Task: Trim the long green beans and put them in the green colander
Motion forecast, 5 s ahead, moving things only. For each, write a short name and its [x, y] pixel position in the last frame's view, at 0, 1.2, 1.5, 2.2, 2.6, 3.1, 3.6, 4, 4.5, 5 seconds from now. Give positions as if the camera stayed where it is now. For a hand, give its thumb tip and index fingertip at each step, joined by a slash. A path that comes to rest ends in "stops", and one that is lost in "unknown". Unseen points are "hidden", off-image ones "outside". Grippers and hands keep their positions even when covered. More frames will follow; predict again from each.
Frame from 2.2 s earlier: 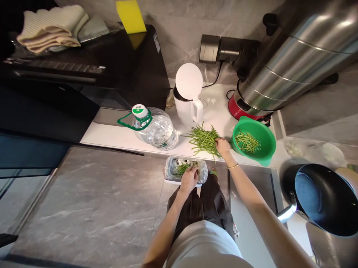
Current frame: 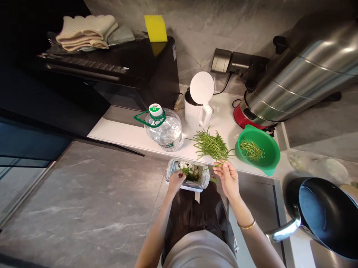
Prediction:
long green bean: [215, 166] [206, 180] [209, 177] [211, 175] [208, 176] [207, 178] [223, 171] [211, 175] [205, 176] [208, 177]
left hand: [185, 174]/[186, 176] [203, 178]/[204, 181] [200, 180]/[201, 181] [198, 174]/[200, 174] [206, 179]/[207, 178] [204, 179]/[204, 178] [184, 176]/[185, 176] [196, 175]/[196, 176] [203, 176]/[203, 178] [202, 175]/[203, 176]
right hand: [224, 165]/[220, 162] [207, 180]/[205, 178] [220, 172]/[221, 170] [212, 177]/[213, 174] [211, 178]/[207, 176] [209, 180]/[208, 179] [237, 170]/[238, 169] [211, 176]/[212, 176] [208, 177]/[204, 177] [211, 173]/[210, 171]

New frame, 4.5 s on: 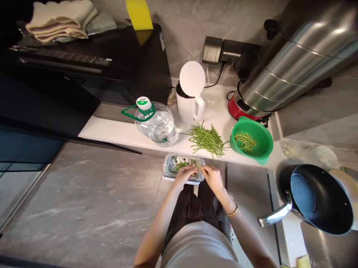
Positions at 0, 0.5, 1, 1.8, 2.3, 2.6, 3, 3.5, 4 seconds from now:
long green bean: [200, 169] [203, 169] [223, 160] [209, 166] [197, 165] [196, 167] [217, 158] [242, 141] hidden
left hand: [198, 168]/[199, 170] [197, 168]/[198, 169] [180, 167]/[181, 169] [201, 171]/[204, 171] [197, 176]/[200, 180] [184, 162]/[188, 161] [177, 165]/[179, 166] [195, 162]/[197, 159] [192, 170]/[194, 168]
right hand: [203, 169]/[200, 169] [206, 165]/[205, 164] [236, 157]/[235, 155] [216, 160]/[216, 159] [199, 170]/[199, 171] [199, 174]/[199, 175] [221, 163]/[219, 163] [242, 147]/[242, 146] [197, 153]/[193, 152]

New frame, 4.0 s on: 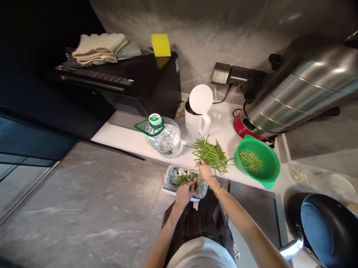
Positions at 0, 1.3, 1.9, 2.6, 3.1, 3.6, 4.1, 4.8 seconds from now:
long green bean: [198, 161] [203, 181] [199, 187] [234, 179] [206, 184] [203, 184] [201, 188] [218, 181]
left hand: [192, 186]/[195, 184] [201, 180]/[202, 181] [198, 187]/[197, 191] [185, 187]/[185, 189] [200, 182]/[203, 178] [201, 185]/[203, 186] [199, 189]/[200, 190] [178, 182]/[180, 182]
right hand: [199, 168]/[195, 166] [205, 184]/[203, 182] [202, 191]/[196, 187] [247, 175]/[244, 172] [210, 183]/[207, 186] [204, 188]/[201, 184] [202, 192]/[200, 189] [230, 179]/[230, 175]

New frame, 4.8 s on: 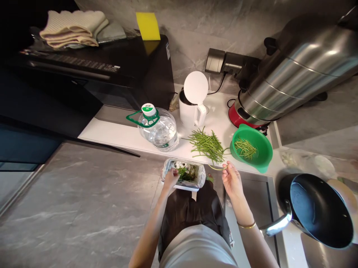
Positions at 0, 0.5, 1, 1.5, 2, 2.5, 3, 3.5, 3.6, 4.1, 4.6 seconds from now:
long green bean: [217, 168] [209, 170] [222, 166] hidden hidden hidden hidden hidden hidden hidden hidden
long green bean: hidden hidden hidden [200, 154] [196, 147] [205, 168] [199, 178] [203, 176] [207, 172] [206, 181] [200, 172]
left hand: [177, 174]/[179, 173] [197, 169]/[202, 164] [202, 177]/[205, 169] [204, 182]/[207, 178] [198, 185]/[201, 182] [203, 171]/[203, 168] [197, 177]/[198, 178] [198, 174]/[198, 176] [193, 173]/[194, 174] [188, 168]/[191, 169] [198, 172]/[198, 172]
right hand: [229, 166]/[228, 163] [218, 166]/[218, 162] [232, 164]/[231, 160] [205, 155]/[203, 150] [200, 145]/[196, 145] [208, 171]/[203, 169] [203, 180]/[197, 177] [206, 174]/[205, 172] [214, 168]/[212, 166] [208, 170]/[209, 169] [203, 174]/[200, 173]

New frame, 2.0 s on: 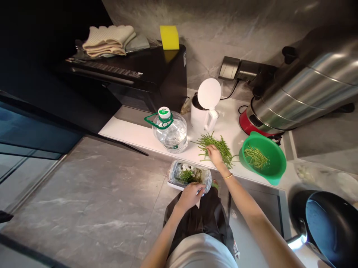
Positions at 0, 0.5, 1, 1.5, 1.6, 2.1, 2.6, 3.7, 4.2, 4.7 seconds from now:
long green bean: [204, 151] [213, 173] [207, 183] [211, 181] [214, 178] [213, 187] [207, 177] [227, 174] [213, 173] [212, 174]
left hand: [204, 190]/[208, 187] [211, 176]/[211, 174] [205, 181]/[205, 183] [205, 178]/[206, 181] [200, 177]/[201, 178] [195, 172]/[198, 173] [206, 176]/[206, 177] [186, 176]/[187, 175] [211, 174]/[213, 173] [210, 174]/[212, 174]
right hand: [209, 150]/[204, 149] [217, 176]/[211, 174] [211, 186]/[204, 182] [214, 179]/[213, 177] [223, 175]/[221, 172] [215, 175]/[216, 175] [211, 180]/[207, 178] [243, 173]/[244, 171] [215, 176]/[216, 173] [214, 177]/[211, 173]

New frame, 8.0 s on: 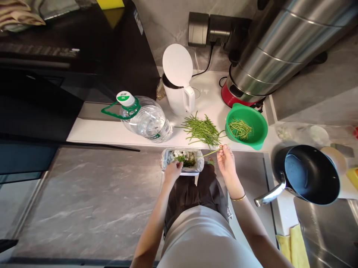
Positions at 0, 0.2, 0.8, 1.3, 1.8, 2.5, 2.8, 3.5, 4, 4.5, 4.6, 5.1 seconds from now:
long green bean: [213, 153] [210, 154] [204, 157] [192, 167] [215, 155] hidden hidden hidden hidden hidden hidden hidden
long green bean: hidden hidden hidden hidden hidden [192, 139] [191, 136] [195, 163] [202, 159] [210, 155] [205, 159] [199, 158]
left hand: [181, 163]/[181, 167] [186, 164]/[188, 159] [190, 164]/[193, 162] [185, 161]/[188, 160] [175, 165]/[176, 163] [188, 162]/[190, 158] [186, 153]/[187, 150] [194, 163]/[194, 165] [193, 162]/[193, 164] [179, 161]/[180, 161] [182, 159]/[184, 158] [198, 159]/[200, 159]
right hand: [224, 146]/[224, 147] [220, 148]/[220, 148] [196, 162]/[194, 163] [196, 180]/[194, 182] [215, 160]/[214, 163] [193, 142]/[190, 144] [195, 137]/[191, 134] [199, 165]/[192, 163] [210, 153]/[208, 152] [220, 149]/[222, 147] [206, 155]/[209, 153] [201, 161]/[198, 158]

